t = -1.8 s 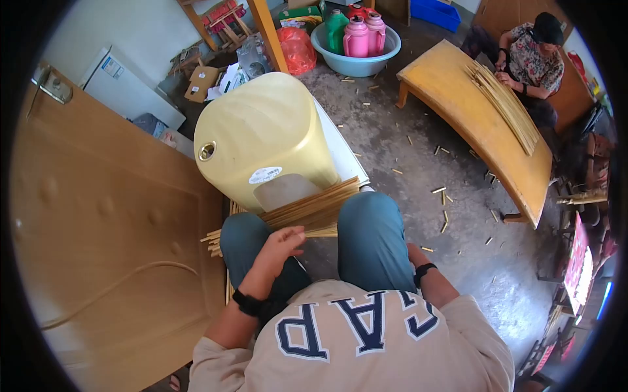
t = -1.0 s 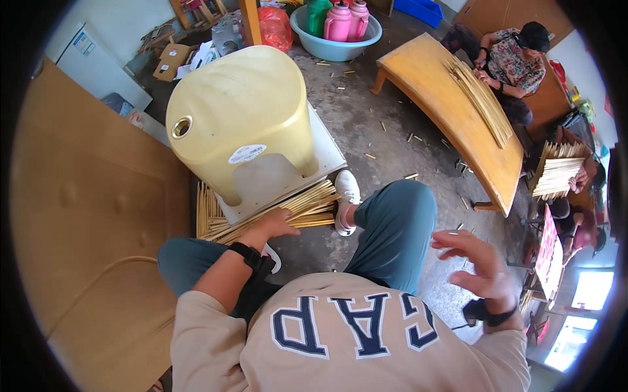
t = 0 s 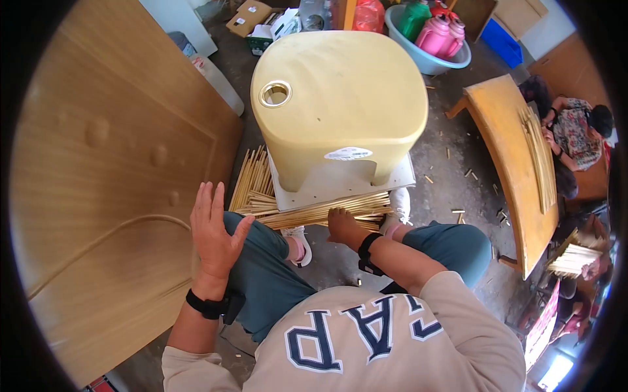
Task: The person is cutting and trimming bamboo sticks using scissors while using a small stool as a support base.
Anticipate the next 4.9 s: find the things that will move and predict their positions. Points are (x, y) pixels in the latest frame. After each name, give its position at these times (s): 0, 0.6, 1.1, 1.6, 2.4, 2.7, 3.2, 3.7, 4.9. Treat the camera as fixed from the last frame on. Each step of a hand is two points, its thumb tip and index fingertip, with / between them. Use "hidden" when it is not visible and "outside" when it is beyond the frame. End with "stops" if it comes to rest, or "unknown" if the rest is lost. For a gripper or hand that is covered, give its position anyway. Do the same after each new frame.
bundle of bamboo sticks: (316, 212) (315, 218) (307, 221) (309, 219) (338, 239) (360, 250) (355, 252) (313, 226) (388, 77)
left hand: (247, 212)/(219, 181) (243, 209)/(221, 180) (238, 213)/(216, 185) (217, 227)/(191, 204) (197, 242)/(178, 227) (191, 254)/(180, 244) (358, 340)/(367, 275) (355, 338)/(388, 279) (365, 77)/(361, 74)
right hand: (329, 239)/(332, 211) (332, 230)/(334, 207) (339, 220)/(333, 209) (346, 225)/(341, 210) (390, 251)/(382, 227) (434, 285)/(416, 253) (435, 358)/(420, 306) (410, 350)/(412, 258) (431, 162)/(411, 88)

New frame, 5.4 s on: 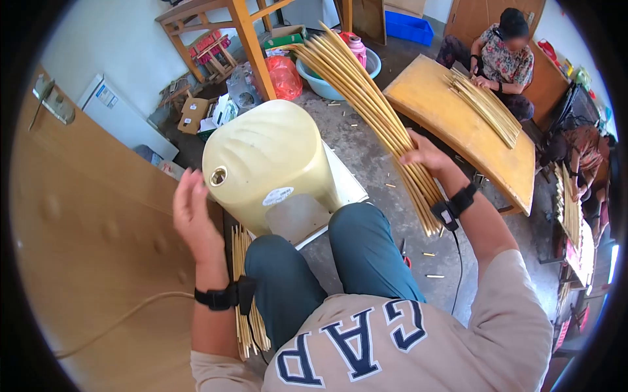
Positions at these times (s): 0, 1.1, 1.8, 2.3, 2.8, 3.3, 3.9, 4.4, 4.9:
bundle of bamboo sticks: (383, 118) (397, 205) (394, 192) stops
yellow plastic stool: (267, 165) (252, 180) (255, 183) (255, 181) (219, 178) (182, 176) (215, 164) (272, 179) (276, 169)
small white wooden table: (319, 201) (319, 201) (331, 161) (330, 155) (323, 150) (319, 131) (304, 108) (351, 122) (365, 117)
left hand: (198, 183)/(190, 169) (205, 180)/(213, 178) (209, 179)/(219, 180) (210, 178)/(218, 177) (178, 186)/(179, 182) (141, 209)/(147, 201) (177, 189)/(180, 182) (240, 193)/(238, 187) (249, 173)/(250, 170)
right hand: (401, 160)/(392, 137) (399, 224)/(409, 205) (344, 166)/(329, 178) (339, 167)/(330, 176) (340, 165)/(332, 173) (341, 154)/(334, 161) (384, 118)/(377, 129) (440, 111)/(430, 120) (479, 105)/(464, 108)

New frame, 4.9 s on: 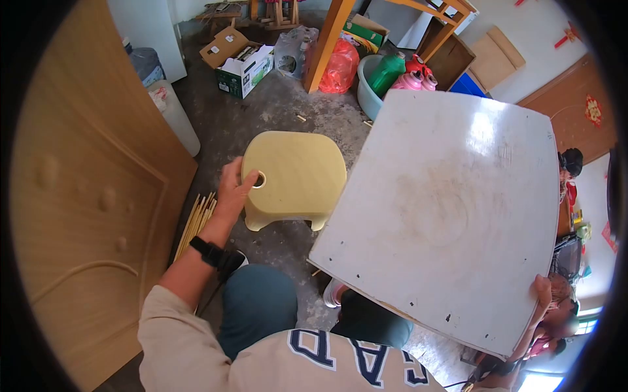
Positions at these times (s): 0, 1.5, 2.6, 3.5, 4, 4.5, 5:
small white wooden table: (446, 211) (273, 174) (295, 182) (300, 176) (306, 179) (276, 181) (269, 158)
left hand: (265, 173)/(263, 164) (198, 120)/(213, 105) (217, 207)/(217, 190) (221, 208)/(219, 192) (223, 189)/(226, 186) (204, 185)/(213, 193) (199, 182)/(207, 188)
right hand: (539, 278)/(526, 267) (447, 187)/(424, 179) (373, 215)/(363, 204) (367, 195)/(364, 192) (372, 192)/(363, 186) (361, 201)/(358, 197) (360, 206)/(360, 198)

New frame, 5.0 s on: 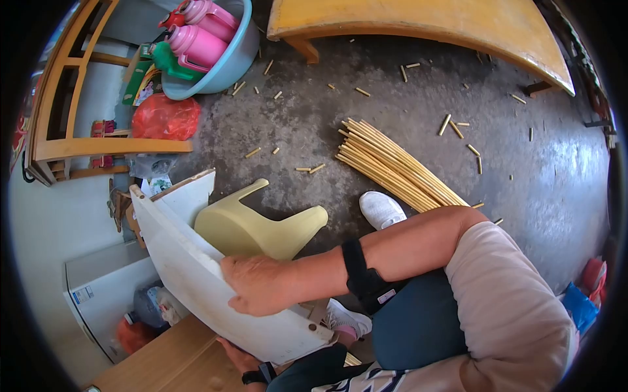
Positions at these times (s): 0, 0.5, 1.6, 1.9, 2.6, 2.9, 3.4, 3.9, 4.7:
small white wooden table: (211, 279) (176, 275) (173, 277) (218, 267) (223, 267) (221, 268) (220, 269) (220, 277) (223, 271)
left hand: (216, 336)/(229, 323) (206, 338)/(217, 325) (206, 347)/(216, 334) (199, 338)/(210, 323) (206, 328)/(215, 317) (206, 329)/(217, 317) (210, 328)/(218, 317) (214, 327)/(221, 317) (219, 323)/(227, 313)
right hand: (237, 299)/(241, 271) (230, 344)/(222, 300) (237, 355)/(207, 311) (251, 276)/(223, 246) (264, 237)/(245, 219) (263, 241)/(243, 217) (243, 235)/(241, 212) (245, 244)/(239, 218) (242, 238)/(237, 214)

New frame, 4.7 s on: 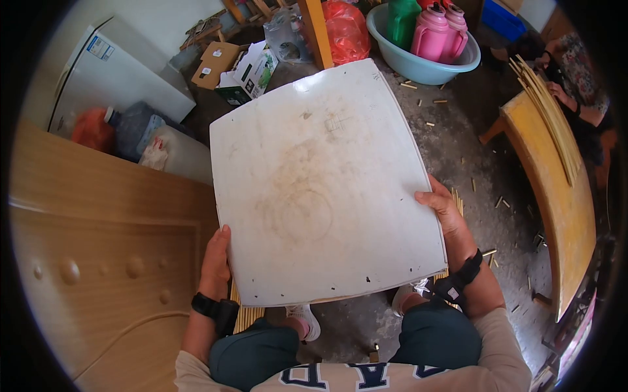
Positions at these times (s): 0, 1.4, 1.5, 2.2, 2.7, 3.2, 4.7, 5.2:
yellow plastic stool: (323, 185) (323, 185) (323, 185) (323, 185) (323, 185) (323, 185) (146, 69) (199, 81)
small white wooden table: (324, 189) (318, 186) (316, 182) (303, 166) hidden (564, 221) (296, 204) (338, 201)
left hand: (226, 222)/(238, 220) (229, 226)/(233, 210) (227, 229)/(230, 214) (125, 261)/(139, 223) (39, 215)/(146, 162) (263, 193)/(237, 182) (77, 126)/(94, 107) (104, 139)/(119, 120)
right hand: (416, 193)/(406, 170) (415, 200)/(407, 174) (415, 202)/(407, 174) (519, 239)/(499, 162) unknown

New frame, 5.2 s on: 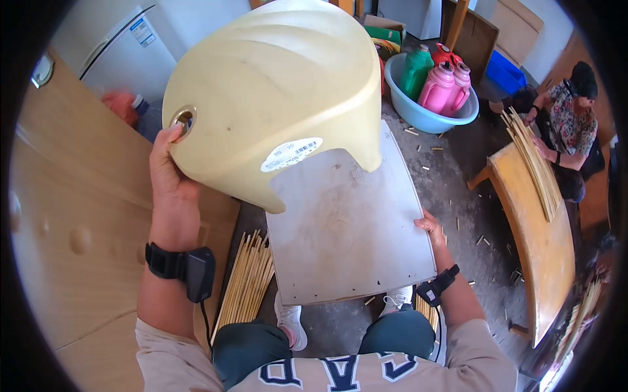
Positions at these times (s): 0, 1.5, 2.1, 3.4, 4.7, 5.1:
bundle of bamboo sticks: (427, 312) (427, 312) (427, 312) (427, 312) (520, 274) (462, 192)
yellow plastic stool: (275, 103) (353, 194) (344, 214) stops
small white wooden table: (348, 220) (358, 233) stops
left hand: (176, 122)/(189, 110) (295, 258)/(280, 216) (296, 270)/(299, 236) (338, 311)/(320, 234) (314, 366)/(306, 325) (383, 389)/(365, 294)
right hand: (417, 223)/(406, 209) (439, 227)/(418, 202) (426, 248)/(415, 213) (427, 316)/(449, 304) (515, 318)/(512, 293) (482, 251)/(470, 221)

